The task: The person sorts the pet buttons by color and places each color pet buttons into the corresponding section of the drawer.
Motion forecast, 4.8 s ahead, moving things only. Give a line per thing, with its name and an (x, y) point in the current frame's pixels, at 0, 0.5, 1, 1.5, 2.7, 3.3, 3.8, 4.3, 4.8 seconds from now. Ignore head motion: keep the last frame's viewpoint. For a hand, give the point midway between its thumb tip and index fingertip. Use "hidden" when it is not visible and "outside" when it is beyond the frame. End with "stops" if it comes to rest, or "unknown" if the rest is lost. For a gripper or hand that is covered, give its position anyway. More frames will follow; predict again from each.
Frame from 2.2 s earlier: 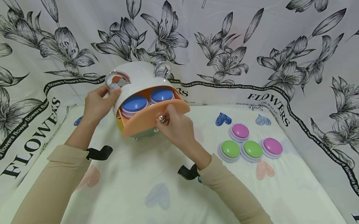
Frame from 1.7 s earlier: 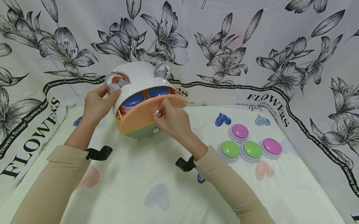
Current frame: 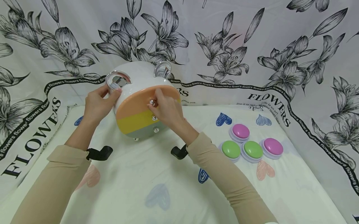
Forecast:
yellow drawer: (145, 120) (145, 120) (145, 120) (147, 118) (148, 119) (149, 121) (151, 123) (153, 124) (153, 126)
right hand: (147, 102) (148, 105) (152, 115) (150, 119) (151, 120) (153, 122) (155, 126) (158, 131) (159, 135)

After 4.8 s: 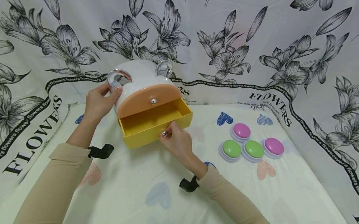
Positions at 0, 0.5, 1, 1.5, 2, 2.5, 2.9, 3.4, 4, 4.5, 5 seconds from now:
yellow drawer: (155, 124) (156, 126) (158, 128) (159, 129) stops
right hand: (160, 134) (163, 137) (164, 141) (166, 144) (167, 145) (167, 147) (168, 148) (190, 143) (224, 136) (228, 143) (228, 146)

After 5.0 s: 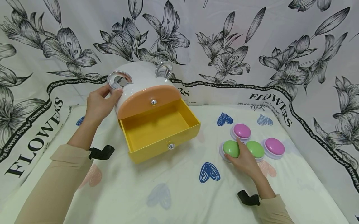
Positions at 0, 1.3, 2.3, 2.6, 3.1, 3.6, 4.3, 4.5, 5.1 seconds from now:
green pet button: (231, 150) (231, 144) (229, 123) (223, 117) (211, 109) (192, 109) (166, 116) (160, 120) (147, 127)
right hand: (228, 146) (228, 141) (226, 120) (220, 113) (207, 106) (187, 105) (162, 113) (154, 116) (139, 125)

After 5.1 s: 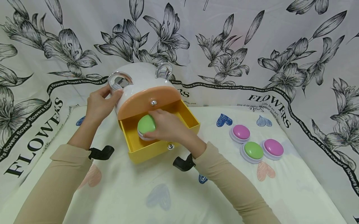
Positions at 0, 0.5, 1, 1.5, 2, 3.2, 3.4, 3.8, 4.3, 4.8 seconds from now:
green pet button: (148, 127) (141, 131) (138, 132) (139, 133) (140, 133) stops
right hand: (139, 125) (132, 129) (130, 131) (133, 132) (130, 130) (155, 118) (166, 117) (191, 116) (223, 122) (248, 131)

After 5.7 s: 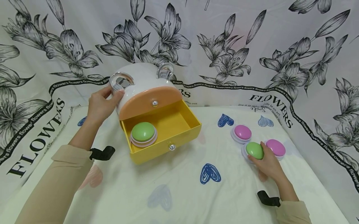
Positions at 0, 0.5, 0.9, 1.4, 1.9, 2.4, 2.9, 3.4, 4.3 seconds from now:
green pet button: (254, 152) (254, 152) (254, 151) (255, 147) (251, 139) (242, 131) (231, 119) (216, 111) (186, 111)
right hand: (253, 149) (252, 149) (253, 148) (253, 144) (248, 137) (240, 128) (227, 116) (213, 108) (182, 109)

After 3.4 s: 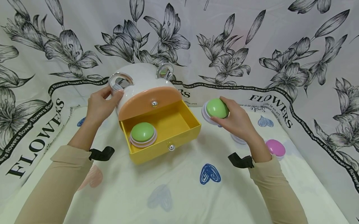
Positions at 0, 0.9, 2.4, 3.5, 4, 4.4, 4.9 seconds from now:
green pet button: (215, 111) (186, 112) (169, 121) (170, 124) stops
right hand: (212, 108) (181, 109) (160, 120) (163, 122) (159, 116) (163, 118) (174, 126)

